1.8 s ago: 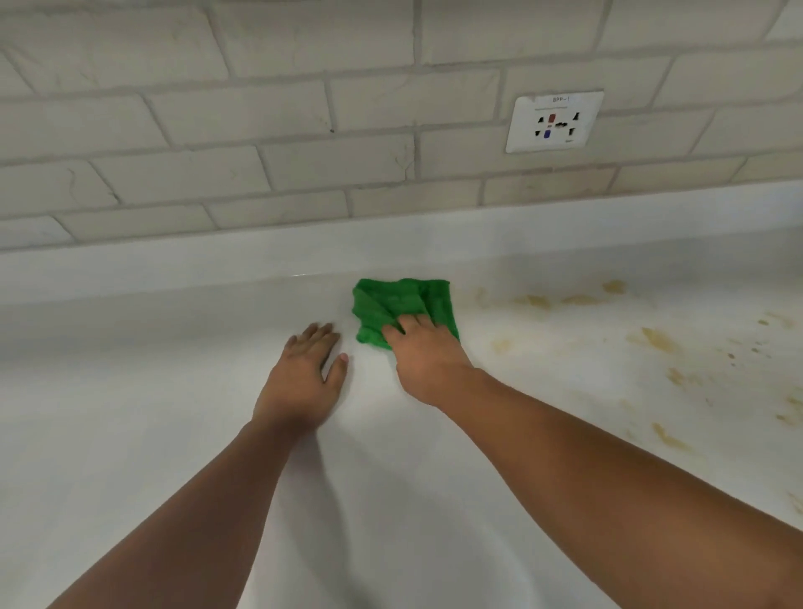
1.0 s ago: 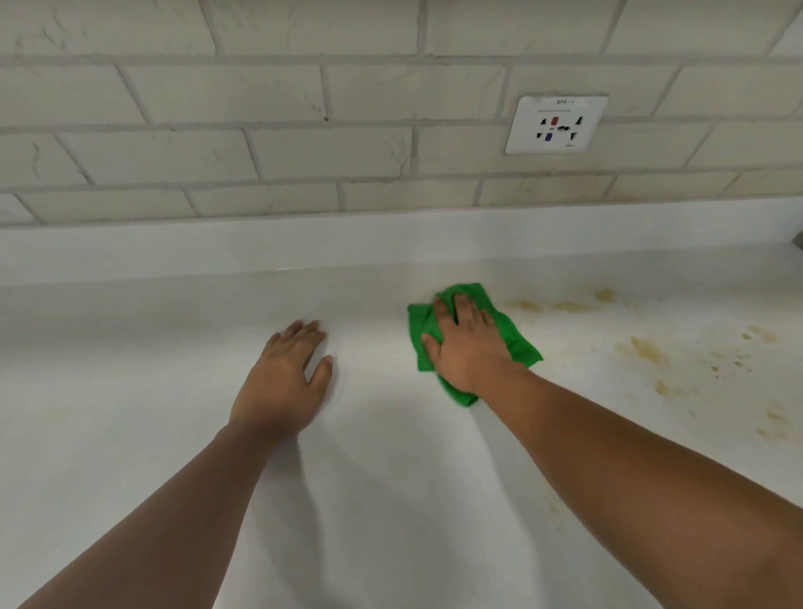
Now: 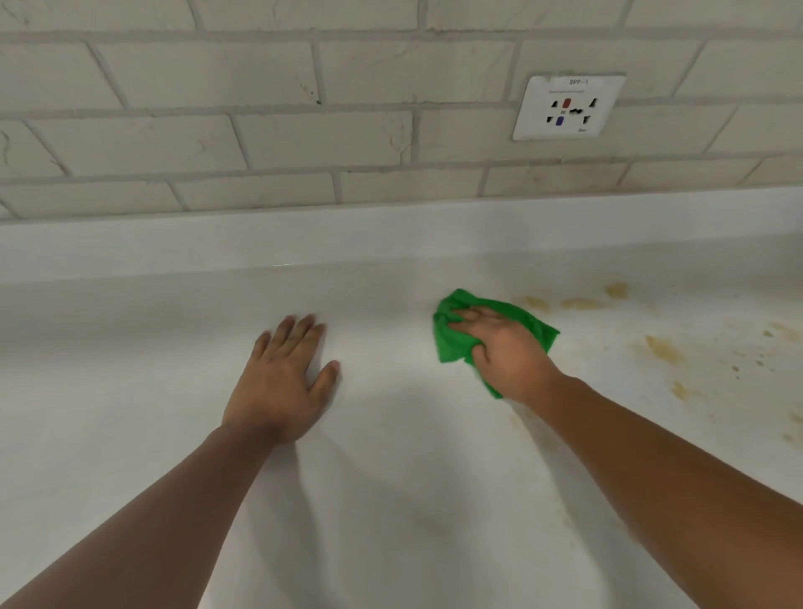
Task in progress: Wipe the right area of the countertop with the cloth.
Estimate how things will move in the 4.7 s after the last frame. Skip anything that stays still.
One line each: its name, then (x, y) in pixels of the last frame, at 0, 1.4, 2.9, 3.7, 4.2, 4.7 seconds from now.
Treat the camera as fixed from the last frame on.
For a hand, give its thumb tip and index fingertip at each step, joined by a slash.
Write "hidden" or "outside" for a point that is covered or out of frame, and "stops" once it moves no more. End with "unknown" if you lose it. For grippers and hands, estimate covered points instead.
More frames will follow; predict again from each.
green cleaning cloth: (489, 337) (444, 298) (414, 395) (356, 462) (471, 457) (557, 570)
left hand: (332, 362)/(319, 323) (329, 354)/(306, 313) (250, 470)/(240, 399) (242, 462)/(240, 397) (301, 522)/(277, 450) (341, 605)/(295, 518)
right hand: (480, 347)/(454, 324) (418, 304)/(409, 288) (372, 395)/(364, 363) (316, 484)/(302, 450) (434, 464)/(418, 430) (525, 596)/(494, 548)

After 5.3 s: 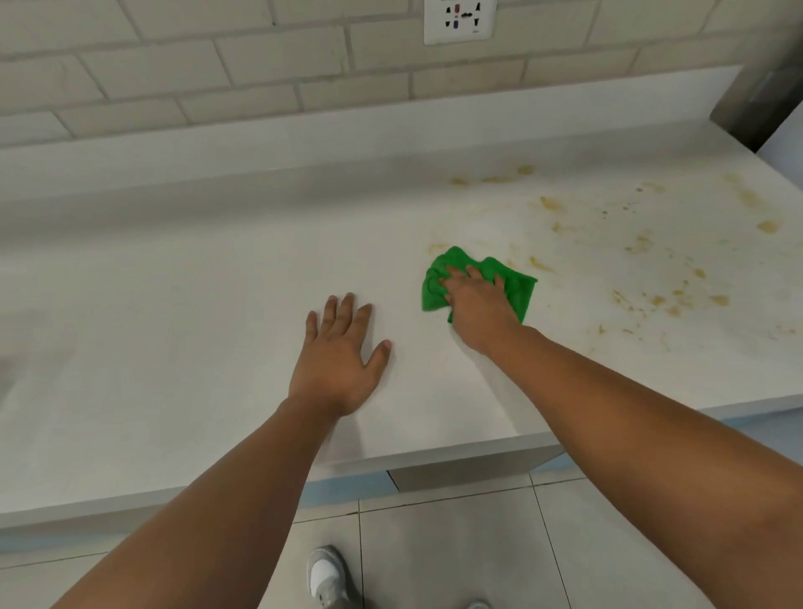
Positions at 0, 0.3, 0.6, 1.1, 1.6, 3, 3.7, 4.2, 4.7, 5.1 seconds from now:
green cleaning cloth: (478, 286) (494, 329) (482, 275) (493, 286) (466, 283) (458, 274) (451, 256) (427, 248) (464, 196) (476, 189)
left hand: (384, 340)/(366, 301) (388, 338)/(366, 300) (387, 329)/(369, 289) (386, 326)/(370, 287) (386, 328)/(370, 288) (360, 276)/(352, 251) (359, 274)/(354, 251) (359, 243)/(357, 244) (366, 217)/(354, 203) (365, 217)/(354, 202)
right hand: (465, 303)/(443, 273) (491, 348)/(460, 313) (473, 295)/(449, 261) (490, 305)/(457, 275) (451, 294)/(432, 278) (444, 286)/(424, 272) (446, 271)/(417, 251) (422, 266)/(390, 243) (448, 214)/(435, 184) (462, 203)/(456, 174)

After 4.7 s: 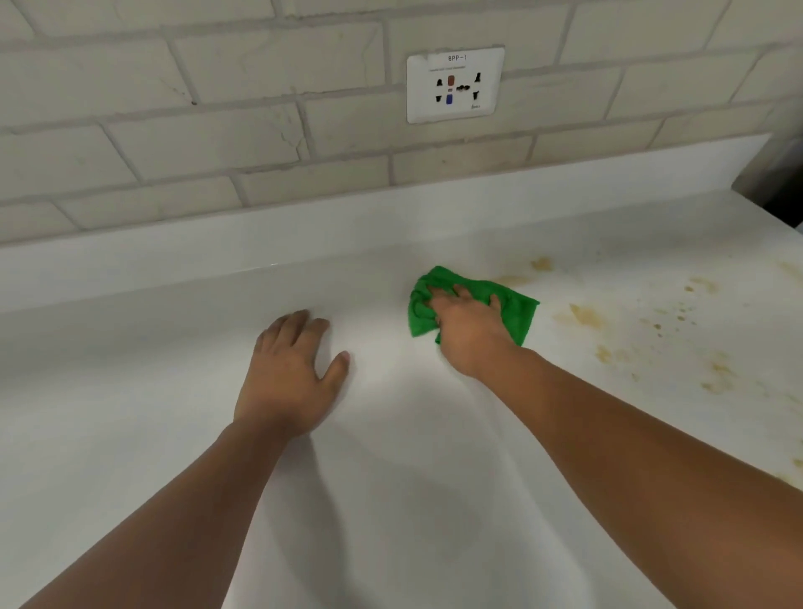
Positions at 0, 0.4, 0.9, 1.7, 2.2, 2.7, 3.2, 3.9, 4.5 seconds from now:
green cleaning cloth: (470, 308) (484, 295) (466, 326) (455, 308) (425, 299) (434, 260) (428, 365) outside outside
left hand: (341, 353)/(323, 327) (340, 354)/(323, 326) (343, 356)/(323, 325) (339, 354)/(322, 327) (340, 355)/(322, 325) (341, 354)/(321, 324) (288, 349)/(291, 343) (484, 594)/(479, 544) outside/(646, 584)
right hand: (452, 333)/(431, 290) (468, 314)/(456, 274) (454, 349)/(428, 313) (448, 331)/(417, 296) (412, 321)/(385, 286) (416, 276)/(401, 251) (411, 386)/(381, 367) outside/(481, 605) outside

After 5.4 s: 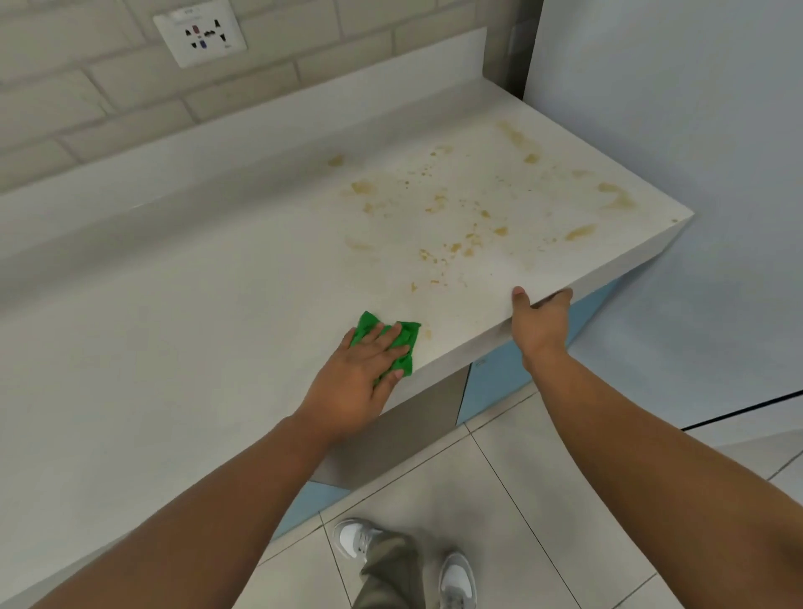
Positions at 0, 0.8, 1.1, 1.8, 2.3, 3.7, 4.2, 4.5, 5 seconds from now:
green cleaning cloth: (384, 344) (321, 325) (421, 333) (440, 329) (459, 319) (337, 257) (326, 254) (366, 240) (380, 231)
left hand: (397, 371)/(403, 349) (338, 337)/(339, 314) (435, 355)/(440, 329) (451, 350)/(460, 328) (472, 340)/(481, 317) (340, 271)/(353, 260) (330, 268)/(343, 257) (375, 254)/(383, 237) (392, 246)/(399, 228)
right hand: (517, 287)/(558, 291) (511, 288)/(571, 280) (514, 288)/(578, 282) (527, 282)/(589, 278) (531, 283)/(597, 272) (398, 300)/(407, 278) (390, 334)/(403, 306) (392, 336)/(405, 307) (399, 338)/(404, 309)

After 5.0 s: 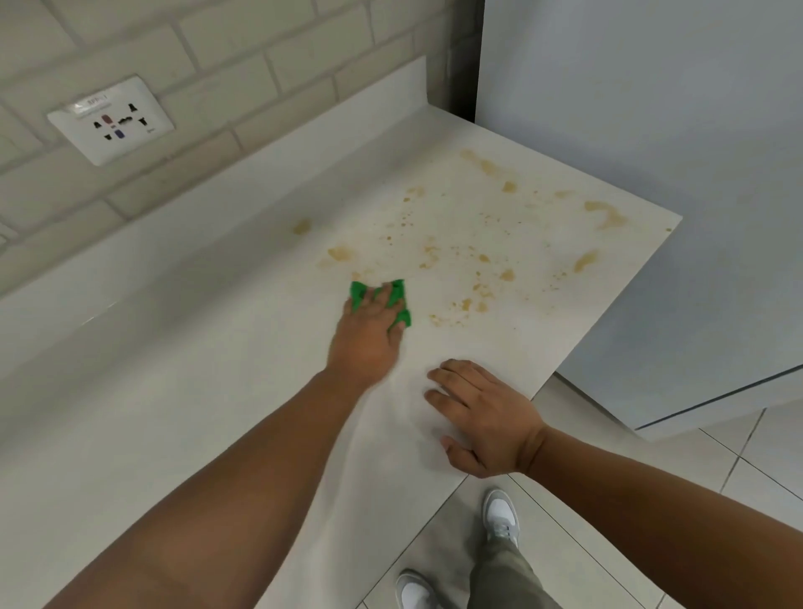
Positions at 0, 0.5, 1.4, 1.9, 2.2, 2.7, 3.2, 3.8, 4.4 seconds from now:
green cleaning cloth: (380, 304) (351, 281) (393, 331) (413, 325) (376, 319) (378, 331) (378, 306) (340, 278) (312, 271)
left hand: (399, 319)/(398, 295) (370, 294)/(367, 272) (402, 355)/(410, 330) (431, 345)/(425, 319) (401, 325)/(382, 306) (404, 331)/(380, 316) (400, 308)/(381, 296) (362, 279)/(344, 269) (337, 267)/(317, 262)
right hand: (442, 432)/(434, 391) (440, 432)/(431, 391) (436, 428)/(431, 391) (471, 413)/(455, 383) (572, 248)/(558, 238) (589, 176)/(588, 179) (547, 160)/(551, 163) (515, 147)/(519, 154) (504, 138)/(509, 157)

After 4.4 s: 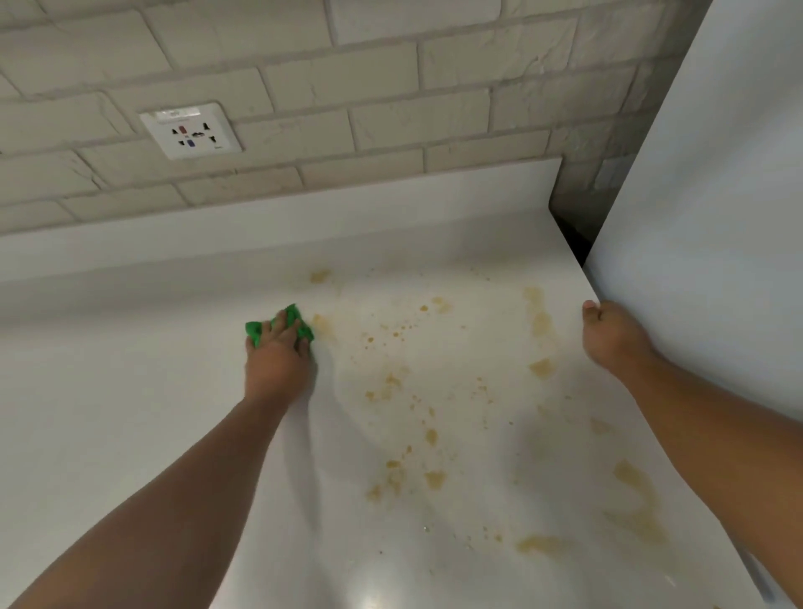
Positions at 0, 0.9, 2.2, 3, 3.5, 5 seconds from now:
green cleaning cloth: (279, 329) (341, 363) (339, 304) (243, 353) (349, 289) (295, 302)
left hand: (301, 339)/(297, 321) (303, 356)/(312, 338) (205, 341)/(212, 320) (158, 356)/(168, 330) (170, 360)/(169, 329) (221, 315)/(228, 295)
right hand: (593, 300)/(597, 322) (403, 320)/(409, 293) (295, 310)/(307, 286) (202, 367)/(201, 345) (316, 288)/(322, 272) (265, 316)/(257, 305)

